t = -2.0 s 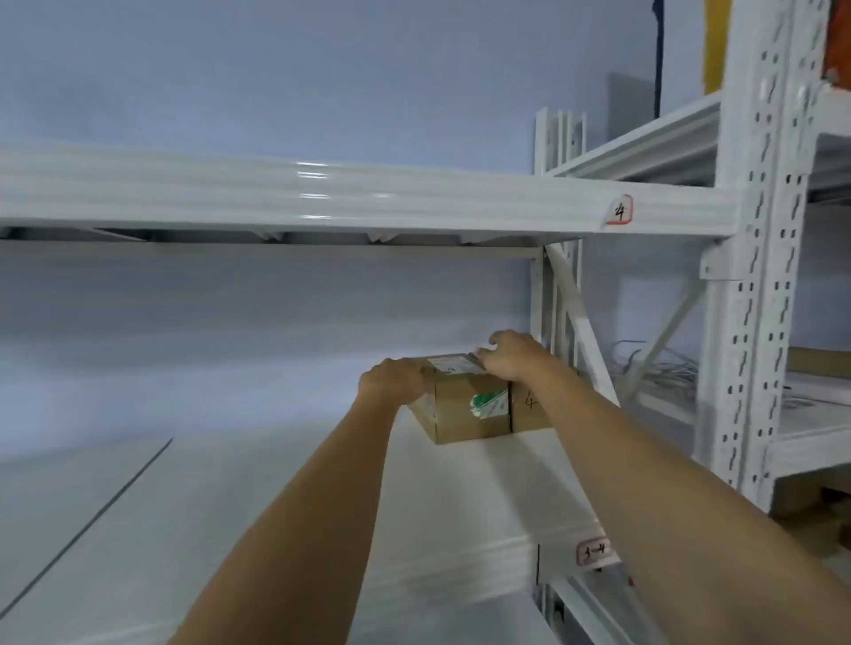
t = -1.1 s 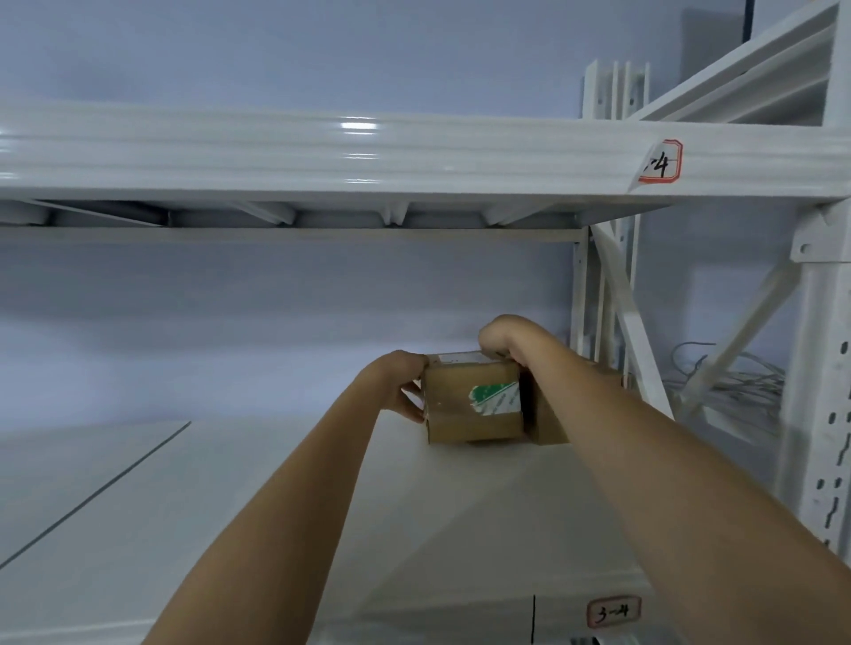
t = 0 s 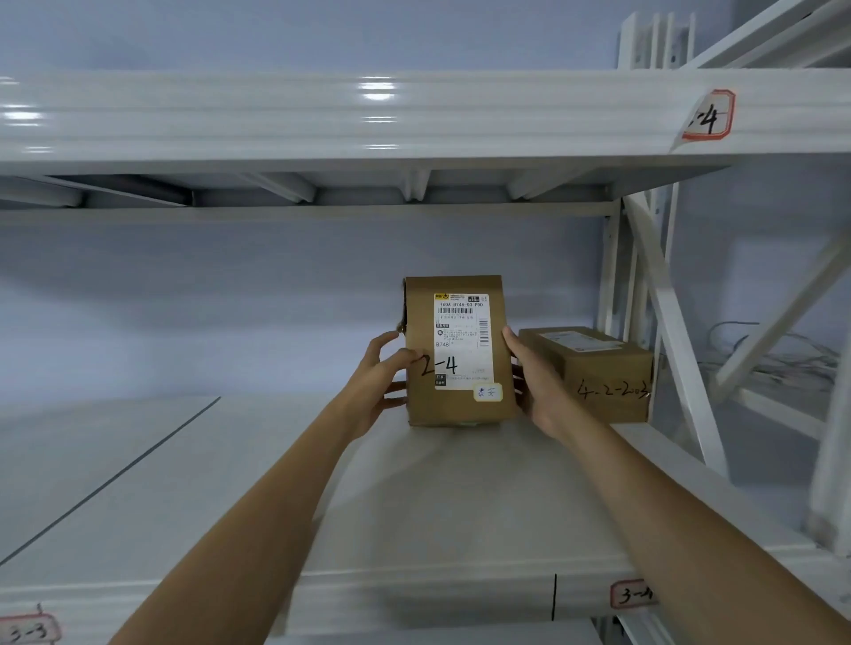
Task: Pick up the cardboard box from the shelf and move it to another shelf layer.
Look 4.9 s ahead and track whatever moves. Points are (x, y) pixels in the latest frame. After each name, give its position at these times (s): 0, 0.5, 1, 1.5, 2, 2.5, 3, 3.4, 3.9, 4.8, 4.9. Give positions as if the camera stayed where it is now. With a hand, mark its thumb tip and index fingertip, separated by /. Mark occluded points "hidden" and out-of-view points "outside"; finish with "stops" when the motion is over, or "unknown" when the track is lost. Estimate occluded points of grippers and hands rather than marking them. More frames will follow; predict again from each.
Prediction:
cardboard box marked 2-4 with green tape: (457, 350) (459, 363) (457, 367) (457, 366) (403, 346) outside outside outside outside outside outside
left hand: (422, 350)/(406, 337) (416, 351)/(427, 365) (416, 353)/(418, 359) (414, 351)/(418, 360) (354, 332)/(363, 343) outside outside outside outside outside outside
right hand: (499, 331)/(482, 346) (496, 345)/(481, 360) (494, 346)/(479, 364) (494, 347)/(479, 366) (440, 323)/(422, 346) (70, 362)/(71, 392) outside outside outside outside outside

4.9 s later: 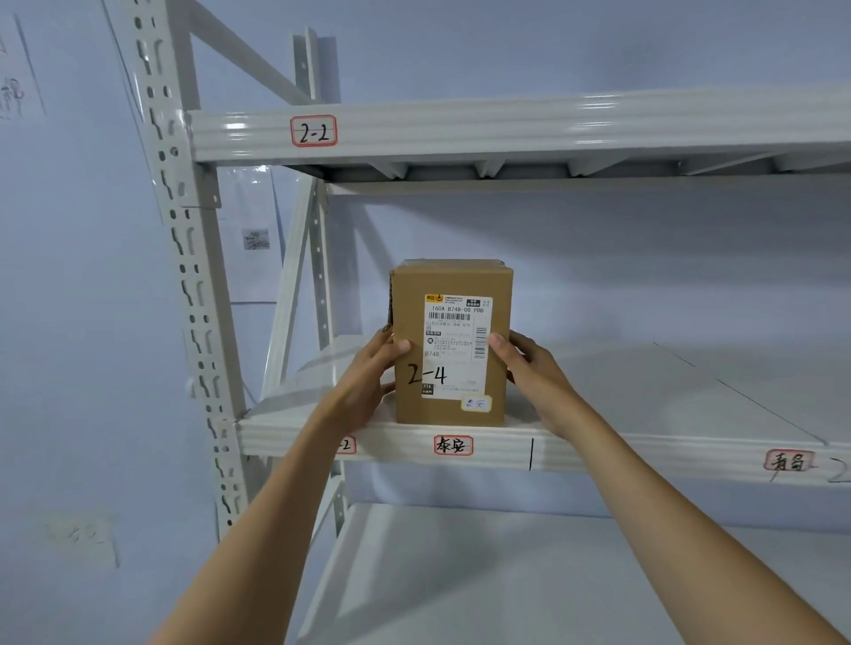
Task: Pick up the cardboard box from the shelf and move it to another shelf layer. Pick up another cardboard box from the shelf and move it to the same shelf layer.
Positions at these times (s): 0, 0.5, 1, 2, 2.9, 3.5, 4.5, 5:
left hand: (412, 346)/(419, 326) (401, 332)/(394, 323) (572, 480)/(514, 468) outside outside outside outside outside
right hand: (484, 335)/(479, 340) (506, 328)/(533, 310) (705, 436)/(721, 381) outside outside outside outside outside

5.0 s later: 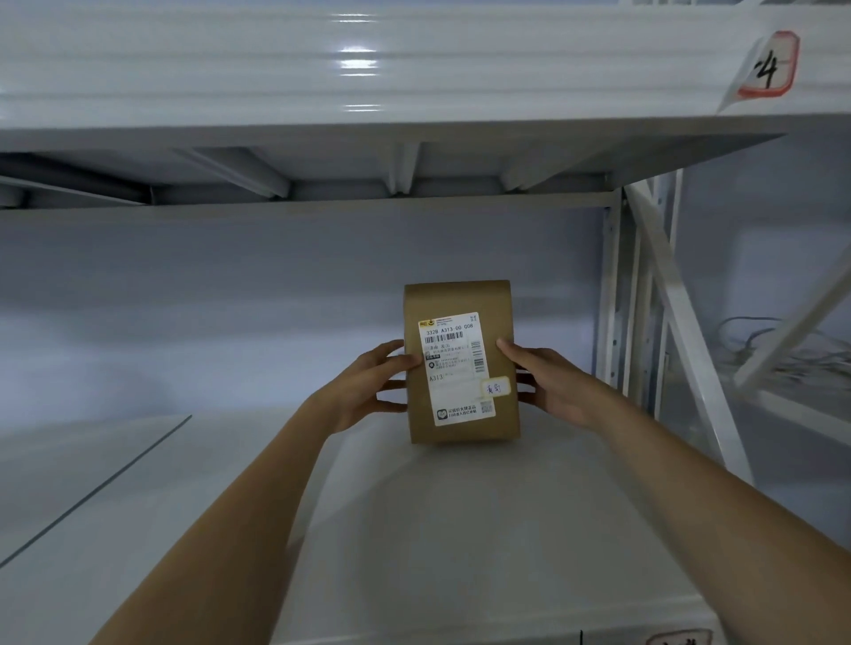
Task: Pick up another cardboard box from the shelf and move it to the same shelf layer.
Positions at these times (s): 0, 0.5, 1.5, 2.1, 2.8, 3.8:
cardboard box marked 4-2-2-3: (461, 362) (460, 369) (460, 373) (361, 354) outside outside
left hand: (420, 355)/(415, 343) (423, 367)/(419, 356) (423, 377)/(420, 357) (300, 360)/(308, 342) outside outside
right hand: (494, 342)/(480, 356) (492, 354)/(480, 357) (490, 362)/(482, 360) (400, 337)/(392, 341) outside outside

